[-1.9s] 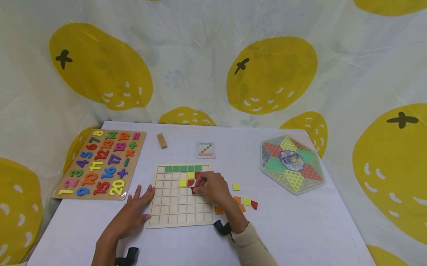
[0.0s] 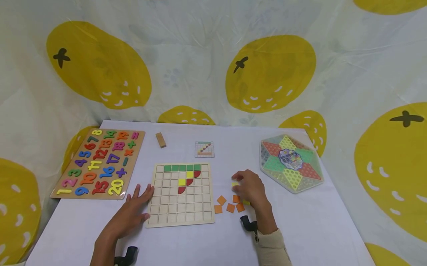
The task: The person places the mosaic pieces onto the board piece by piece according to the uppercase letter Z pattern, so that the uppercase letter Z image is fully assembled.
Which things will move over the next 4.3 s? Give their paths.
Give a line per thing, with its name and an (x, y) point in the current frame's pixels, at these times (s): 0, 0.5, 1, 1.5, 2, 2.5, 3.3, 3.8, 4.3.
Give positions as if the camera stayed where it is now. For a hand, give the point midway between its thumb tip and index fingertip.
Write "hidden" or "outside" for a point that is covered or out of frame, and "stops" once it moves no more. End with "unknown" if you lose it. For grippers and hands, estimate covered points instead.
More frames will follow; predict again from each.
yellow square tile: (236, 185) (231, 185) (207, 184) (182, 185) (173, 190) stops
right hand: (237, 185) (235, 186) (212, 183) (188, 186) (178, 190) (178, 188) (223, 184) (248, 197) (249, 200)

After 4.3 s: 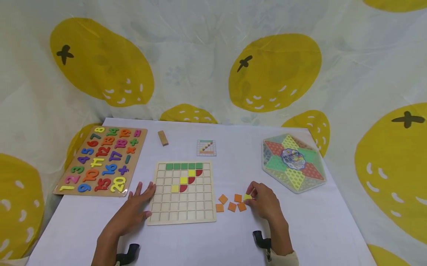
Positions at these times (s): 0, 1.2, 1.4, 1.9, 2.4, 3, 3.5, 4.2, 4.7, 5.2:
yellow square tile: (248, 197) (229, 190) stops
red quarter-circle tile: hidden hidden hidden (255, 201) (237, 196) (200, 190) (176, 195) stops
right hand: (251, 200) (236, 191) (235, 193) (259, 204) (241, 198) (202, 193) (177, 200) (176, 198) (187, 196) (224, 191)

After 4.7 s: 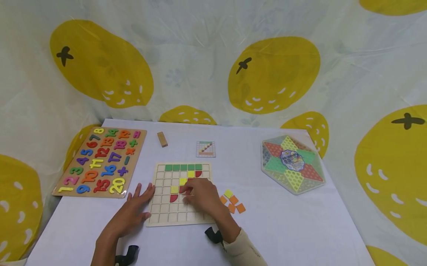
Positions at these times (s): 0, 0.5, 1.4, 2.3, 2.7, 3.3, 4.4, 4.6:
yellow square tile: (228, 194) (228, 194) (228, 194) (228, 195) (211, 192) (174, 198) (164, 200) (164, 200)
right hand: (187, 197) (224, 192) (232, 196) (232, 195) (216, 191) (181, 197) (168, 198) (167, 200)

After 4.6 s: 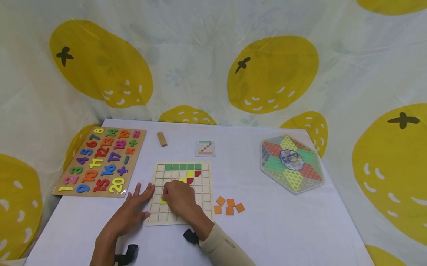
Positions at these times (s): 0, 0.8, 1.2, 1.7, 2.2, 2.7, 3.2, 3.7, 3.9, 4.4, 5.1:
orange square tile: (221, 201) (221, 201) (220, 201) (220, 200) (220, 201) (207, 201) (182, 207) (166, 207) stops
right hand: (166, 199) (178, 195) (210, 192) (224, 200) (225, 201) (212, 201) (187, 207) (170, 206) (168, 206) (168, 207) (211, 207)

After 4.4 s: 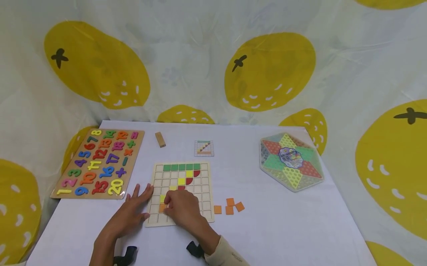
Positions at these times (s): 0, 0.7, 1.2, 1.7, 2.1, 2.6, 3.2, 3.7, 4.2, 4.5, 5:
orange square tile: (218, 210) (218, 210) (217, 210) (217, 207) (203, 206) (180, 208) (172, 208) stops
right hand: (167, 208) (211, 207) (222, 212) (221, 207) (206, 206) (183, 208) (175, 207) (175, 208) (201, 201) (224, 198) (231, 204)

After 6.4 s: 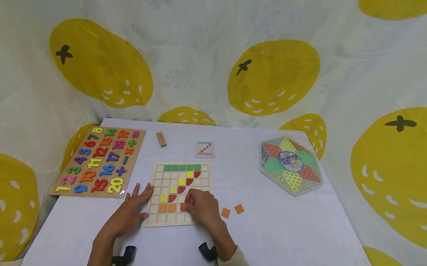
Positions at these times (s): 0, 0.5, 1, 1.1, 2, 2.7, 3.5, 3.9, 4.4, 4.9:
orange square tile: (225, 213) (225, 213) (224, 212) (224, 212) (222, 211) (219, 210) (191, 207) stops
right hand: (188, 206) (184, 207) (209, 205) (218, 206) (226, 212) (222, 210) (195, 207) (192, 207) (214, 203) (236, 207)

